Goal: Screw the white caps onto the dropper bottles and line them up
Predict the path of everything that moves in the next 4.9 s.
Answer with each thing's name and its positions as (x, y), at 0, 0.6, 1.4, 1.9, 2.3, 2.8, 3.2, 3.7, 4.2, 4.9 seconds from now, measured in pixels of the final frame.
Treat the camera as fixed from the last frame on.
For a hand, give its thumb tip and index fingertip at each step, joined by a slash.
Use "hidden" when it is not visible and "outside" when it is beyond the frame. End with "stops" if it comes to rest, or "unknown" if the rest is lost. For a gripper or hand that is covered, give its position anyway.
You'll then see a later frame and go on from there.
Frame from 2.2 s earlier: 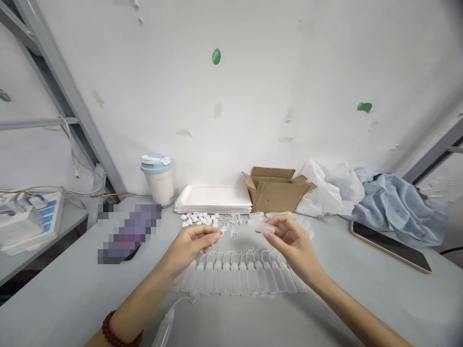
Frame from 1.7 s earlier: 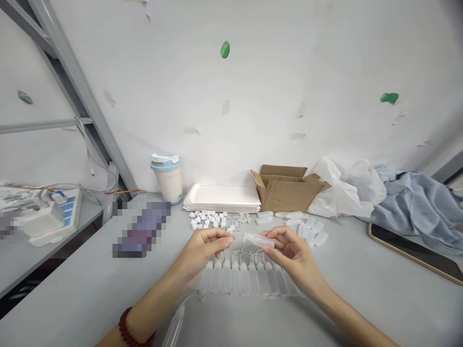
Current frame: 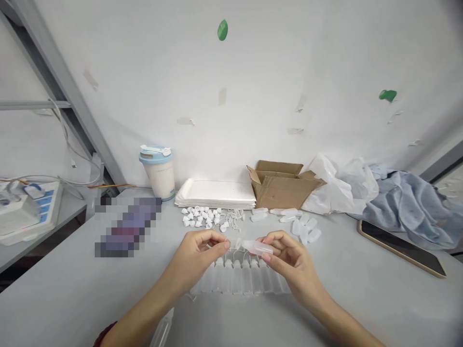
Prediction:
translucent dropper bottle: (258, 248) (252, 255) (251, 282) (251, 274) (251, 267) (230, 332) outside outside (169, 346) (174, 336)
white cap with tether: (229, 244) (237, 254) (238, 280) (243, 261) (247, 246) (223, 271) (203, 291) (177, 317) (179, 318) (179, 306)
left hand: (231, 242)/(229, 252) (241, 259)/(237, 274) (241, 278)/(228, 305) (250, 282)/(233, 315) (228, 293)/(241, 281) (224, 335)/(234, 302) outside/(184, 332) outside/(177, 334) outside/(174, 316) outside/(170, 314)
right hand: (263, 253)/(265, 248) (256, 260)/(257, 254) (253, 285)/(240, 269) (251, 298)/(240, 274) (255, 248)/(238, 257) (231, 298)/(213, 303) outside/(207, 316) (231, 313)/(220, 303) outside/(187, 324) outside/(176, 310)

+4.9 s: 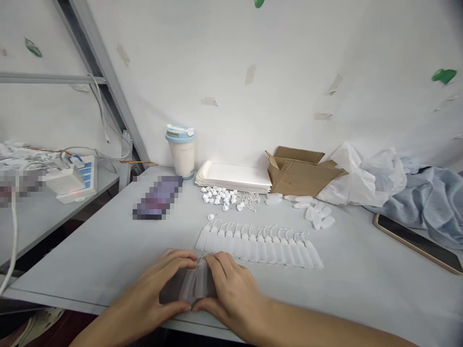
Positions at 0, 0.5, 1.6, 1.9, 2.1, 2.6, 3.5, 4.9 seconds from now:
translucent dropper bottle: hidden hidden hidden hidden (273, 198) (272, 200) (265, 227) (274, 238)
white cap with tether: hidden hidden hidden hidden hidden (237, 189) (257, 219) (274, 224)
left hand: (183, 297)/(196, 268) (185, 299)/(195, 268) (175, 290)/(185, 264) (203, 209)/(203, 212) (233, 194)/(237, 197) (236, 191)/(238, 191) (255, 220)/(258, 227) (260, 235)/(282, 227)
right hand: (188, 311)/(201, 266) (182, 316)/(206, 271) (185, 327)/(209, 285) (273, 198)/(273, 202) (277, 198)/(270, 197) (280, 206)/(270, 203) (274, 240)/(274, 236) (274, 248)/(274, 223)

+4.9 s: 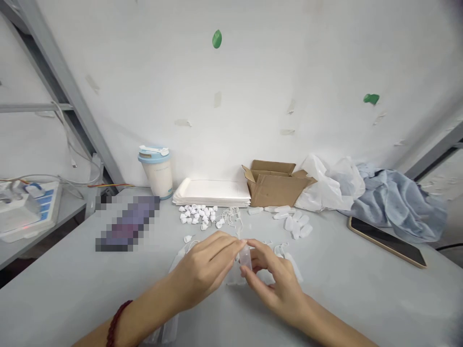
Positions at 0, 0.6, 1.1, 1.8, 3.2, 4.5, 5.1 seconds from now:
translucent dropper bottle: (245, 258) (241, 269) (229, 298) (182, 342) (174, 328) stops
white cap with tether: (244, 244) (239, 252) (232, 279) (190, 310) (183, 300) stops
white cap with tether: hidden hidden hidden hidden hidden (230, 201) (215, 212)
left hand: (231, 257)/(250, 246) (228, 278)/(239, 262) (224, 309)/(237, 291) outside/(195, 318) (157, 344)/(183, 307) (234, 200)/(233, 204) (220, 209)/(217, 217)
right hand: (247, 270)/(244, 242) (239, 276)/(240, 254) (230, 306)/(225, 290) (243, 289)/(238, 300) (241, 294)/(234, 300) (269, 214)/(258, 209) (252, 213)/(253, 213)

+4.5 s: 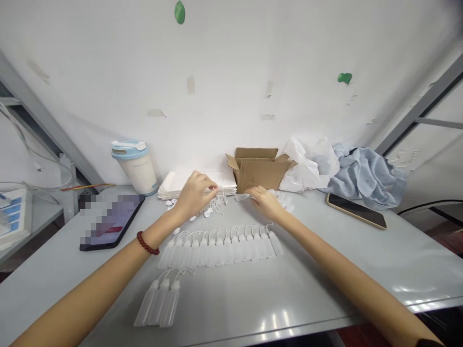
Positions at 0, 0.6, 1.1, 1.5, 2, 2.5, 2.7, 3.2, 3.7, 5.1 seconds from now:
translucent dropper bottle: (242, 197) (241, 198) (222, 219) (228, 220) (229, 224) (225, 226) (226, 225) (220, 245) (207, 268) (181, 305)
white cap with tether: (216, 188) (200, 199) (211, 217) (217, 218) (219, 220) (221, 223) (221, 222) (220, 227) (211, 247) (188, 281)
left hand: (219, 187)/(219, 191) (204, 196)/(203, 205) (214, 210)/(208, 226) (219, 213)/(214, 229) (220, 218)/(224, 220) (222, 224)/(229, 224) (224, 225)/(229, 224) (218, 257)/(223, 231) (205, 278)/(212, 252) (168, 328)/(194, 294)
right hand: (255, 197)/(245, 194) (237, 197)/(239, 197) (226, 221)/(233, 221) (226, 223)/(231, 219) (228, 227)/(227, 221) (230, 230)/(217, 222) (227, 228)/(218, 223) (224, 230)/(213, 234) (213, 243)/(200, 249) unknown

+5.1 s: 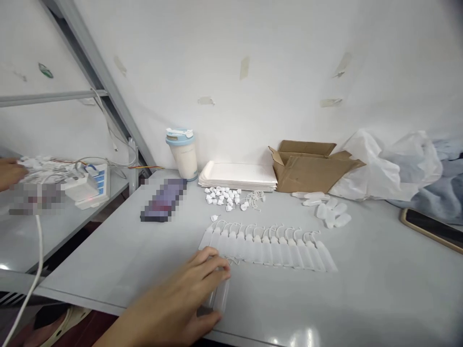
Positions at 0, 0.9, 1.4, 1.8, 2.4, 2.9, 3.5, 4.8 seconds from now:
translucent dropper bottle: hidden hidden hidden hidden (310, 197) (290, 203) (268, 239) (268, 236)
white cap with tether: hidden hidden hidden (249, 191) (244, 187) (236, 195) (261, 228) (263, 226)
left hand: (209, 312)/(232, 287) (224, 235)/(232, 224) (247, 198)/(245, 206) (251, 192)/(251, 198) (248, 185)/(248, 189) (240, 195)/(238, 197) (257, 225)/(265, 230) (266, 230)/(266, 232)

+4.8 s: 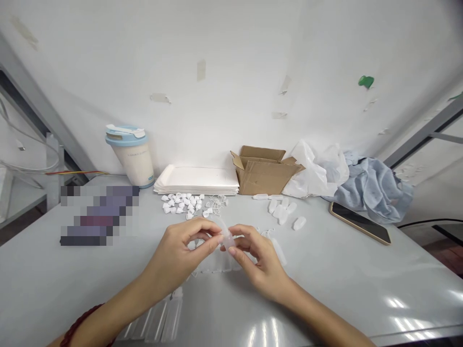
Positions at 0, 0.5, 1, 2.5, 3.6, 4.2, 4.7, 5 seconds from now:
translucent dropper bottle: (229, 241) (230, 252) (237, 248) (183, 316) stops
white cap with tether: (224, 231) (227, 238) hidden (189, 287) (190, 292) stops
translucent dropper bottle: (299, 224) (299, 224) (299, 224) (299, 224) (299, 224) (304, 223) (300, 219) (271, 209)
white cap with tether: hidden hidden hidden hidden hidden (222, 192) (217, 175) (237, 191)
left hand: (221, 236)/(222, 238) (223, 240)/(228, 244) (232, 260)/(245, 244) (171, 333)/(198, 296) (214, 204)/(218, 203) (219, 192)/(222, 195) (221, 176)/(223, 178) (235, 190)/(235, 191)
right hand: (232, 250)/(228, 235) (225, 258)/(229, 238) (227, 250)/(238, 243) (260, 224)/(247, 240) (295, 207)/(286, 205) (310, 226)/(300, 220) (299, 223)/(296, 219) (256, 211)/(256, 208)

